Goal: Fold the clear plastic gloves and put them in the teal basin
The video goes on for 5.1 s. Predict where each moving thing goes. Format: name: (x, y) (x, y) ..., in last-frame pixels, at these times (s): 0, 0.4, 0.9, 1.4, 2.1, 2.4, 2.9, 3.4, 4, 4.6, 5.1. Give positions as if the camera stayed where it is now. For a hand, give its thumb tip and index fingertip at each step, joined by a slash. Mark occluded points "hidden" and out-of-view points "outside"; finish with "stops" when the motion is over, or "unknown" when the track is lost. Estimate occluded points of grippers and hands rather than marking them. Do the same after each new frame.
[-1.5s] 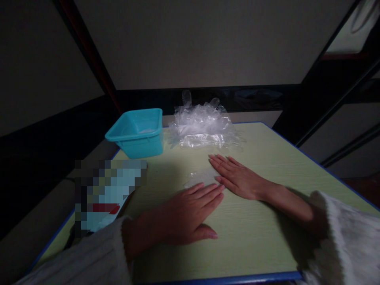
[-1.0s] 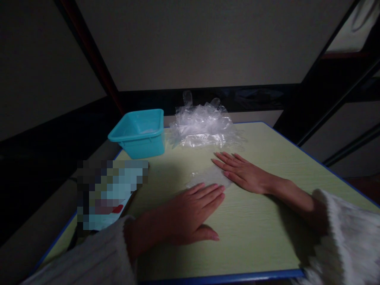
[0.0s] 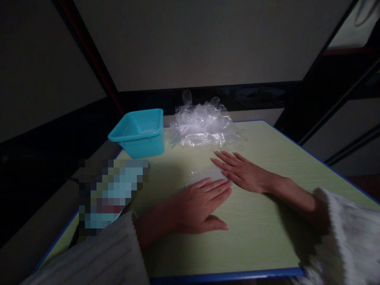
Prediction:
clear plastic glove: (208, 174) (208, 174) (208, 174) (208, 174) (211, 181) (212, 181) (210, 181) (213, 180) (222, 168) (218, 163) (218, 174)
left hand: (229, 232)/(232, 193) (228, 233)/(231, 193) (226, 248)/(229, 199) (206, 192)/(208, 175) (199, 183)/(203, 171) (200, 183)/(203, 171) (197, 185)/(202, 171) (197, 184)/(201, 171) (196, 181)/(198, 167) (191, 176)/(193, 164) (197, 182)/(208, 174)
right hand: (223, 173)/(211, 160) (222, 173)/(212, 160) (222, 173)/(211, 161) (222, 168)/(216, 158) (225, 176)/(230, 173) (224, 177)/(229, 169) (225, 172)/(226, 161) (221, 164)/(227, 151) (232, 151)/(237, 142) (220, 184)/(206, 184) (215, 208)/(211, 209)

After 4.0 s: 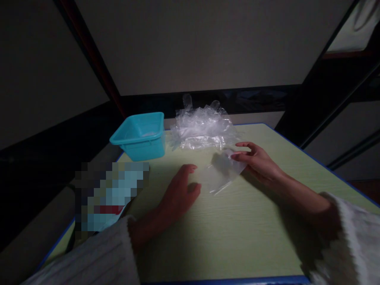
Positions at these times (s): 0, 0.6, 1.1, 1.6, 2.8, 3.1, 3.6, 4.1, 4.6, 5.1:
clear plastic glove: (221, 172) (217, 169) (215, 180) (214, 191) (218, 181) (219, 186) (210, 181) (208, 188) (205, 177) (210, 177)
left hand: (196, 184)/(197, 169) (190, 179)/(192, 167) (196, 185)/(207, 177) (202, 187)/(211, 180) unknown
right hand: (232, 154)/(237, 145) (219, 188)/(205, 188) (214, 212)/(210, 212) (215, 229)/(220, 232) (229, 177)/(235, 189) (225, 164)/(225, 171) (213, 182)/(217, 181) (222, 180)/(214, 185) (221, 166)/(213, 159) (219, 167)/(214, 163)

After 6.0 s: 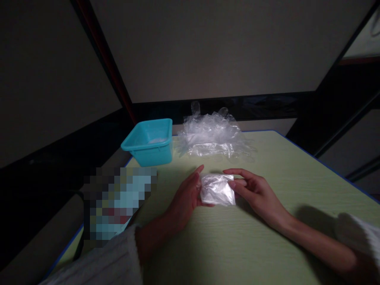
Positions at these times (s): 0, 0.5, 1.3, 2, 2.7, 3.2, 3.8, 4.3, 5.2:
clear plastic glove: (217, 189) (220, 184) (219, 188) (217, 181) (226, 198) (221, 189) stops
left hand: (204, 172)/(205, 167) (213, 188)/(198, 159) (213, 192)/(214, 174) (213, 186)/(208, 163) (214, 187)/(209, 173) (212, 187)/(201, 163) (211, 185)/(197, 163) (211, 186)/(202, 167) (160, 155)/(156, 149)
right hand: (228, 182)/(222, 175) (233, 176)/(237, 168) (226, 192)/(220, 178) (225, 194)/(219, 171) (233, 194)/(224, 182) (229, 186)/(222, 163) (223, 190)/(216, 171) stops

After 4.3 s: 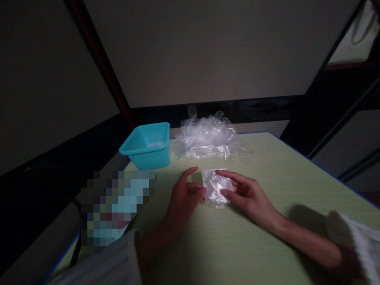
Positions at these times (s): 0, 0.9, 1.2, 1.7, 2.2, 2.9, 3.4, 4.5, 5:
clear plastic glove: (217, 188) (218, 188) (217, 189) (217, 189) (233, 179) (226, 165) (214, 174) (210, 171) (208, 170)
teal plastic basin: (148, 146) (148, 146) (148, 145) (151, 144) (189, 130) (233, 160) (235, 164) (237, 165) (230, 162)
left hand: (207, 188)/(198, 169) (157, 159)/(154, 153) (153, 157)/(151, 154) (152, 154)/(152, 154) (175, 153)/(177, 149) (202, 174)/(209, 170) (203, 177)/(210, 170) (205, 179)/(212, 173) (200, 174)/(207, 168)
right hand: (220, 193)/(213, 173) (220, 191)/(213, 174) (220, 191)/(214, 174) (220, 191)/(213, 174) (239, 180)/(233, 161) (230, 157)/(208, 150) (221, 171)/(204, 168) (210, 171)/(205, 173) (222, 173)/(205, 171)

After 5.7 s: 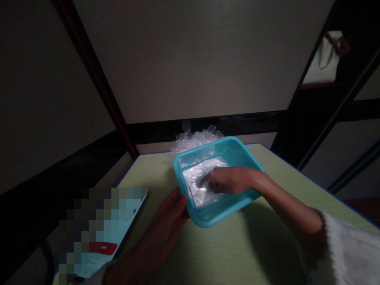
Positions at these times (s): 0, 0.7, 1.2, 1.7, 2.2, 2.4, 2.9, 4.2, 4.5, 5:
clear plastic glove: (202, 187) (196, 179) (163, 157) (155, 159) stops
teal plastic basin: (218, 181) (203, 170) (157, 153) (148, 158) (148, 161) stops
clear plastic glove: hidden hidden hidden hidden hidden hidden hidden (195, 178) (193, 181) (195, 193)
pile of clear plastic gloves: (195, 140) (195, 140) (195, 140) (195, 140) (195, 140) (195, 140) (195, 140) (195, 140) (195, 140) (204, 154)
left hand: (191, 193)/(199, 187) (181, 185)/(188, 178) (153, 168)/(150, 174) (147, 170)/(142, 171) (147, 174)/(145, 171) (153, 176)/(152, 173) (203, 200)/(198, 199) (185, 187)/(191, 184) (186, 191)/(186, 190) (195, 201)/(192, 204)
right hand: (215, 189)/(200, 189) (210, 159)/(201, 158) (216, 150)/(209, 152) (225, 178)/(220, 180) (223, 182)/(219, 185) (221, 182)/(218, 185) (202, 172)/(201, 159) (210, 222)/(197, 200) (206, 212)/(200, 196) (223, 176)/(223, 172)

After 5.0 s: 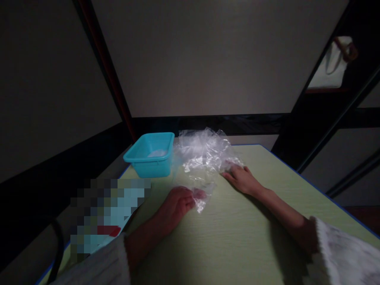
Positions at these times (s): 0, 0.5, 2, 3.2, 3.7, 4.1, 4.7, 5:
clear plastic glove: (196, 186) (227, 225) (227, 227) (202, 202) (204, 197) (206, 183) (202, 189) (200, 190)
left hand: (195, 193)/(192, 196) (208, 243)/(196, 245) (193, 227)/(201, 226) (163, 192)/(169, 191) (166, 192)/(172, 189) (176, 185)/(181, 181) (190, 186)/(201, 180) (193, 187)/(204, 181)
right hand: (223, 173)/(223, 169) (227, 158)/(224, 144) (231, 217)/(230, 211) (232, 188)/(237, 204) (235, 189)/(243, 195) (240, 168)/(245, 174) (218, 198)/(216, 194) (210, 201)/(210, 199)

